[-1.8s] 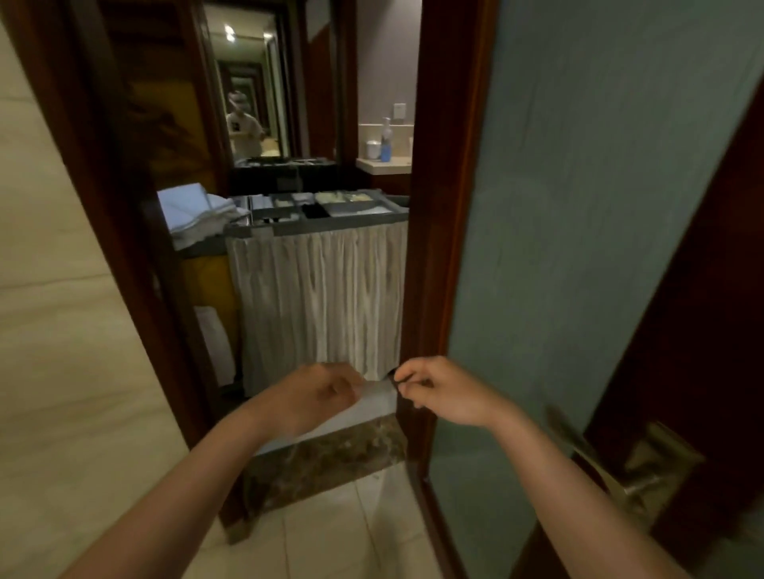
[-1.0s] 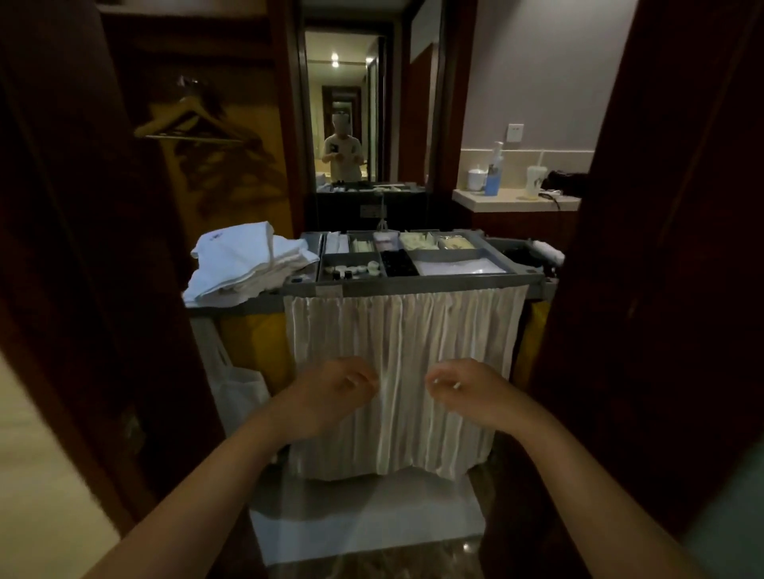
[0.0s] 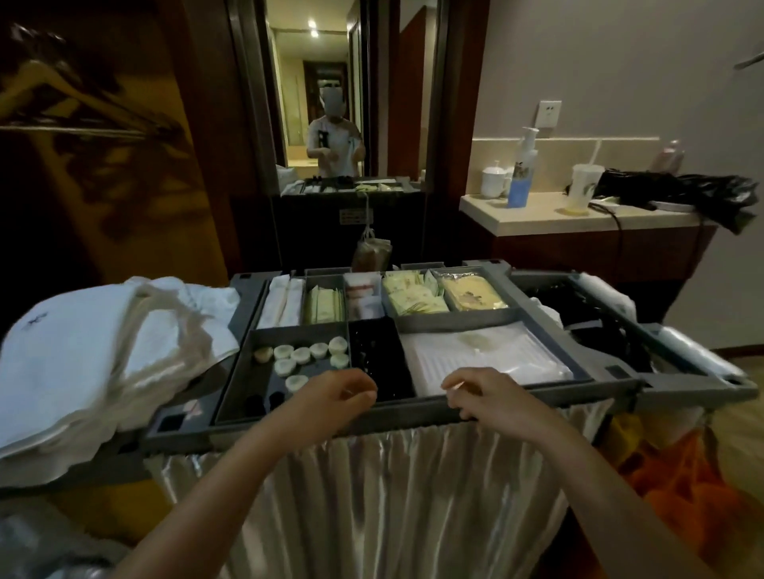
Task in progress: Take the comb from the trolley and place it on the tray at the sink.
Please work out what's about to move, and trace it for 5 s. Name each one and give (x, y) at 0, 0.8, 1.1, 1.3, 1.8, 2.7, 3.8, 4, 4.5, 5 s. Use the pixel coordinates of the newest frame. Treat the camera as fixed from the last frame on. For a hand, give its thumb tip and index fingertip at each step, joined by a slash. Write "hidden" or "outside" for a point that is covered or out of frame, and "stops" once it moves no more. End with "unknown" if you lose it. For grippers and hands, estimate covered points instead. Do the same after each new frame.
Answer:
pale yellow comb packet: (412, 302) (412, 302) (407, 300) (406, 303) (412, 289) (391, 298) (373, 269) (353, 268) (299, 313) outside
pale yellow comb packet: hidden hidden hidden hidden hidden (421, 294) (415, 270) (394, 266) (330, 293) (173, 468)
left hand: (375, 391)/(384, 390) (398, 297)/(399, 300) (398, 297)/(395, 300) (398, 301)/(393, 301) (398, 292)/(394, 297) (386, 291)/(388, 291) (375, 266)/(371, 261) (355, 267)/(353, 263) (299, 312)/(302, 305) (120, 571)/(101, 570)
right hand: (446, 390)/(438, 391) (434, 299)/(432, 301) (420, 300)/(425, 295) (410, 306)/(419, 299) (416, 289)/(413, 287) (417, 305)/(426, 284) (415, 261)/(411, 266) (394, 255)/(390, 264) (323, 287)/(324, 285) (156, 467)/(136, 470)

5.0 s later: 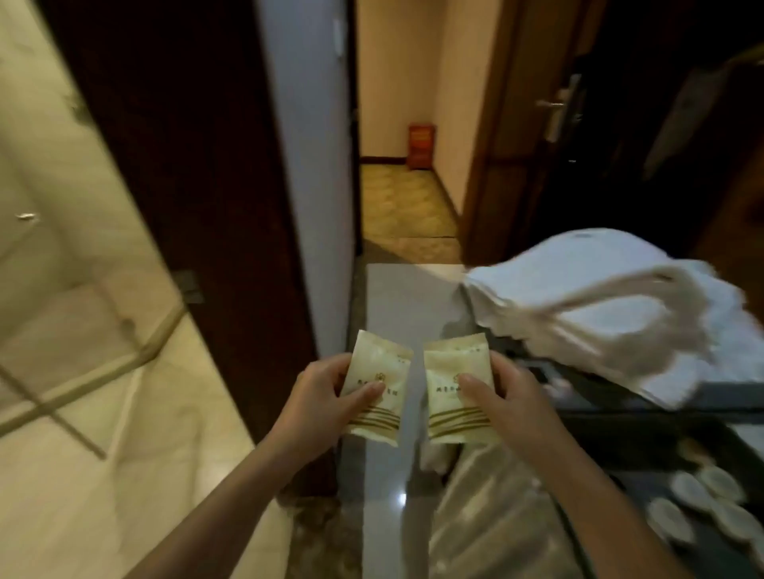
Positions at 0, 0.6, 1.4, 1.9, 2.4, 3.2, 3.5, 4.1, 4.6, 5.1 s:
pale yellow comb packet: (377, 387) outside outside outside outside outside outside outside outside outside
pale yellow comb packet: (460, 388) (66, 335) outside outside outside outside outside outside outside outside
left hand: (385, 384)/(386, 372) outside outside outside outside outside outside outside outside outside
right hand: (457, 374)/(449, 360) (70, 328)/(61, 323) outside outside outside outside outside outside outside outside

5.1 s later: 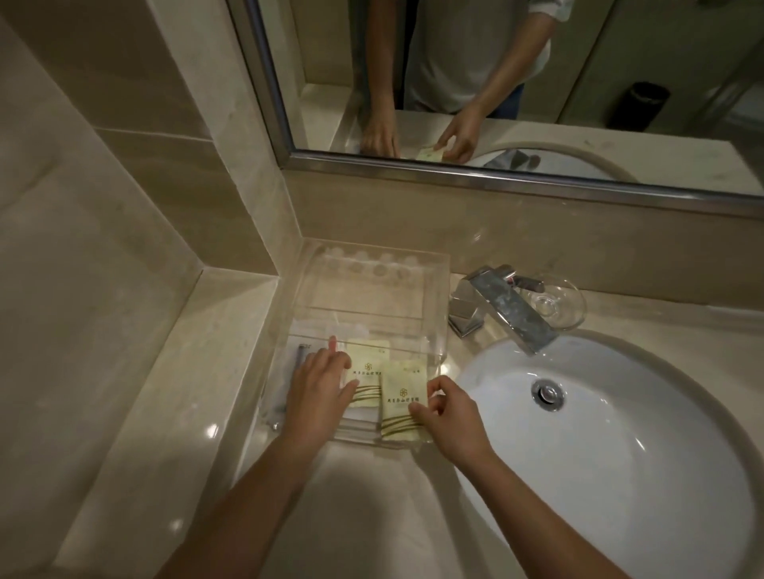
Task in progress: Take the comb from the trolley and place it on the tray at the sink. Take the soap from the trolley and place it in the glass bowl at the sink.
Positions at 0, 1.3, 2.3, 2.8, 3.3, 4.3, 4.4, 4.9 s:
pale yellow comb packet: (364, 372) (369, 356) (378, 308) stops
pale yellow comb packet: (405, 400) (405, 358) (414, 310) stops
clear plastic amenity tray: (355, 388) (355, 388) (354, 379) (353, 367) (362, 333) (369, 300) stops
left hand: (356, 380)/(348, 362) (372, 381)/(377, 342) (334, 460)/(337, 429) (338, 424)/(341, 410) (345, 393)/(337, 340) (351, 397)/(348, 358) (345, 439)/(339, 412) outside
right hand: (409, 404)/(424, 401) (399, 405)/(398, 369) (402, 461)/(400, 446) (415, 443)/(408, 431) (406, 396)/(409, 370) (376, 377)/(376, 358) (376, 401)/(373, 380) outside

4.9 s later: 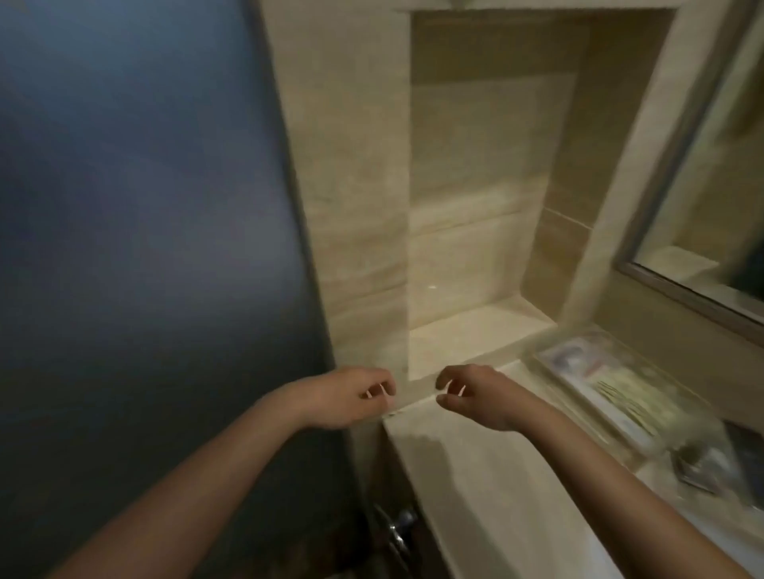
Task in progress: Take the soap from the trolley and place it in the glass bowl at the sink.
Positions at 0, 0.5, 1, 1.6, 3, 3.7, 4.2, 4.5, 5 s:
left hand: (396, 398)/(400, 394) outside unknown
right hand: (433, 395)/(433, 387) outside unknown

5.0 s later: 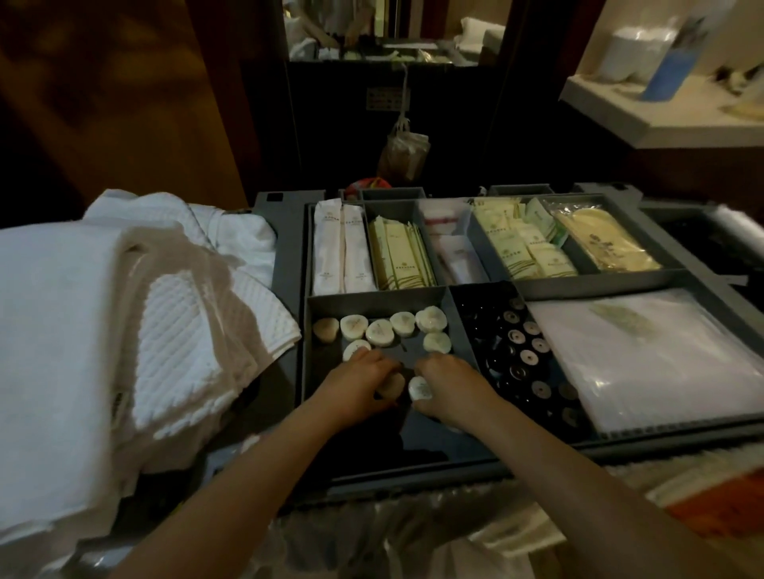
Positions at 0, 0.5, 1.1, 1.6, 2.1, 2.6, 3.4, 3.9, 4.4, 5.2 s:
small round white soap: (392, 386) (364, 336) (183, 387) hidden hidden hidden hidden hidden hidden hidden
small round white soap: (420, 389) (419, 316) (288, 294) outside hidden hidden hidden hidden hidden hidden
left hand: (396, 400)/(401, 364) (378, 351)/(376, 308) (229, 390)/(192, 336) unknown
right hand: (412, 396)/(423, 377) (400, 329)/(409, 309) (283, 321)/(268, 296) unknown

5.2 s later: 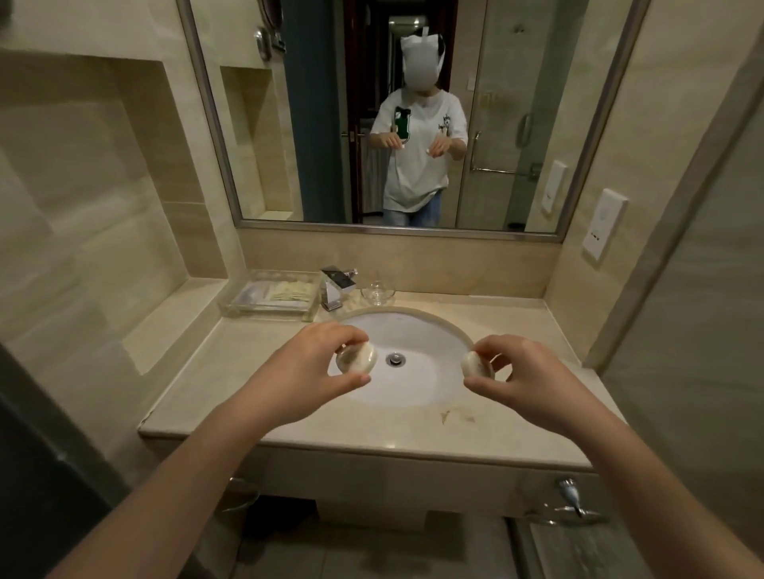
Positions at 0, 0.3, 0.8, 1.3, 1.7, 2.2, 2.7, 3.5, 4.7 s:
small round white soap: (357, 357) (349, 313) (376, 298) (377, 300) (374, 291) (373, 294) (372, 294) (377, 282) (373, 294)
small round white soap: (476, 367) (427, 312) (426, 298) (409, 289) (386, 287) (382, 293) (384, 290) hidden (384, 290)
left hand: (372, 373)/(373, 336) (359, 323)/(359, 304) (383, 301)/(381, 291) (382, 302)/(378, 295) (377, 292)/(373, 282) (377, 293)/(370, 286) (375, 294)/(370, 286) (381, 281)/(373, 275) (376, 299)/(367, 295)
right hand: (465, 375)/(471, 363) (420, 318)/(424, 312) (418, 302)/(422, 299) (405, 293)/(408, 290) (385, 289)/(385, 283) (377, 296)/(380, 289) (383, 291)/(380, 280) (380, 282)/(376, 278) (382, 292)/(382, 283)

